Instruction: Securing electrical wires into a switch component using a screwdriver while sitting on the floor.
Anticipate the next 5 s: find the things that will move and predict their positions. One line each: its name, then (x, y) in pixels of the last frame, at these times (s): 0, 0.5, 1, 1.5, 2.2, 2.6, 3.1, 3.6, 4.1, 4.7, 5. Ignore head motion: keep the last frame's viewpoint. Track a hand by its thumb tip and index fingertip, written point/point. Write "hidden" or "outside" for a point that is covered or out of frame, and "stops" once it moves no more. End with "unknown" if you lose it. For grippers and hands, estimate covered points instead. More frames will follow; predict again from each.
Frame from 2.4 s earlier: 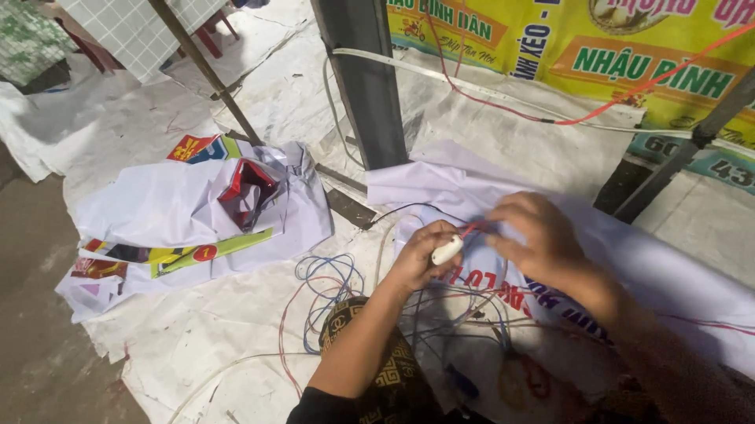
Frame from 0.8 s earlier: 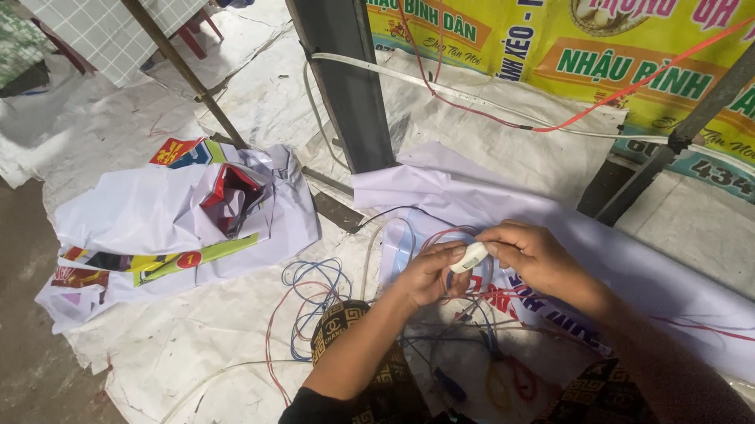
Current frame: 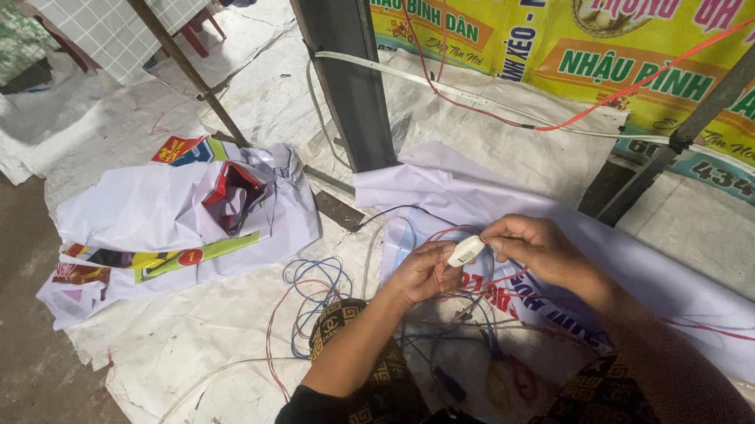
screwdriver with blue and orange handle: (445, 379) (445, 379) (445, 379) (445, 379) (445, 379) (445, 379) (485, 339) (562, 329) (492, 325) (516, 192) (502, 183)
long blue wire: (319, 298) (319, 298) (319, 298) (319, 298) (319, 298) (319, 298) (319, 298) (319, 298) (359, 286) (385, 264) (406, 258)
long red wire: (448, 231) (447, 232) (422, 241) (310, 230) (312, 249) stops
left hand: (449, 246)/(453, 258) (447, 235)/(461, 248) (456, 257)/(457, 234) (296, 246)/(285, 253) (424, 337)/(415, 336) (417, 360)/(409, 365) (468, 309)/(470, 317) (462, 318)/(460, 321) (432, 299)/(428, 291) (391, 245)/(398, 238) (453, 290)/(458, 261)
right hand: (495, 244)/(484, 239) (489, 241)/(479, 232) (471, 235)/(467, 235) (506, 262)/(510, 250) (476, 312)/(483, 306) (493, 353)/(497, 341) (480, 356)/(483, 340) (563, 354)/(562, 338) (476, 334)/(479, 324) (493, 251)/(474, 230) (479, 236)/(461, 213)

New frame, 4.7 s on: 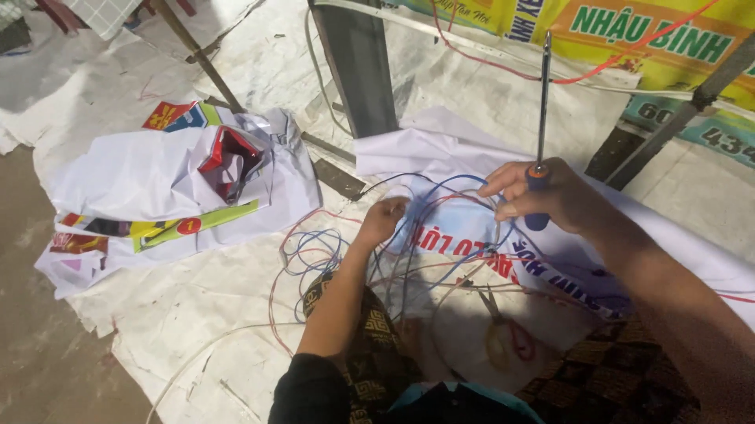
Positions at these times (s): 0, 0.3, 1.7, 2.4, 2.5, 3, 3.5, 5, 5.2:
screwdriver with blue and orange handle: (540, 147) (524, 138) (489, 164) (501, 161) (487, 172) (454, 200) (498, 164) (520, 164) (519, 157)
long blue wire: (395, 230) (418, 220) (445, 221) (452, 215) (453, 214) (454, 210) (461, 219) (458, 218) (467, 208)
left hand: (400, 212)/(406, 205) (465, 255)/(471, 226) (461, 221)/(464, 190) (458, 221)/(465, 190) (461, 221)/(464, 188) (466, 228)/(470, 199) (468, 226)/(471, 191) (456, 224)/(470, 183) (464, 214)/(473, 172)
right hand: (510, 213)/(490, 192) (495, 198)/(476, 175) (471, 212)/(473, 200) (471, 210)/(473, 197) (461, 216)/(467, 207) (470, 224)/(473, 214) (465, 219)/(474, 204) (480, 212)/(490, 200) (484, 206)/(493, 191)

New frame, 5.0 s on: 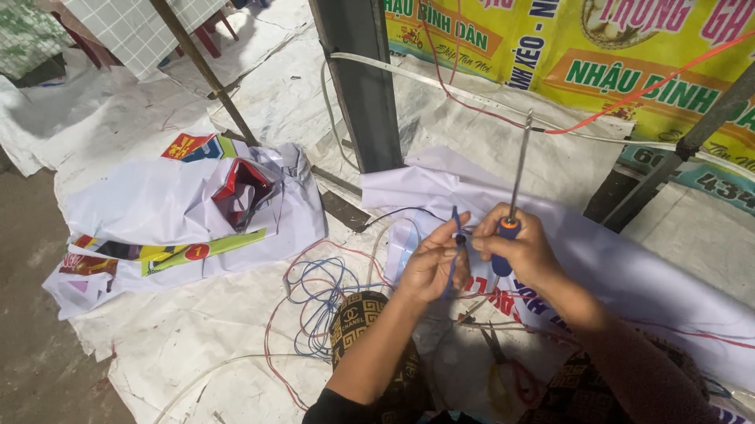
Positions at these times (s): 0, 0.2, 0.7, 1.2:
screwdriver with blue and orange handle: (513, 200) (512, 194) (525, 141) (503, 172)
long blue wire: (457, 247) (465, 238) (490, 189) (456, 159)
left hand: (454, 254)/(466, 216) (461, 245)/(470, 206) (486, 194)/(491, 155) (484, 192)/(473, 153)
right hand: (476, 244)/(486, 232) (480, 238)/(488, 224) (500, 187)/(508, 176) (489, 181)/(503, 178)

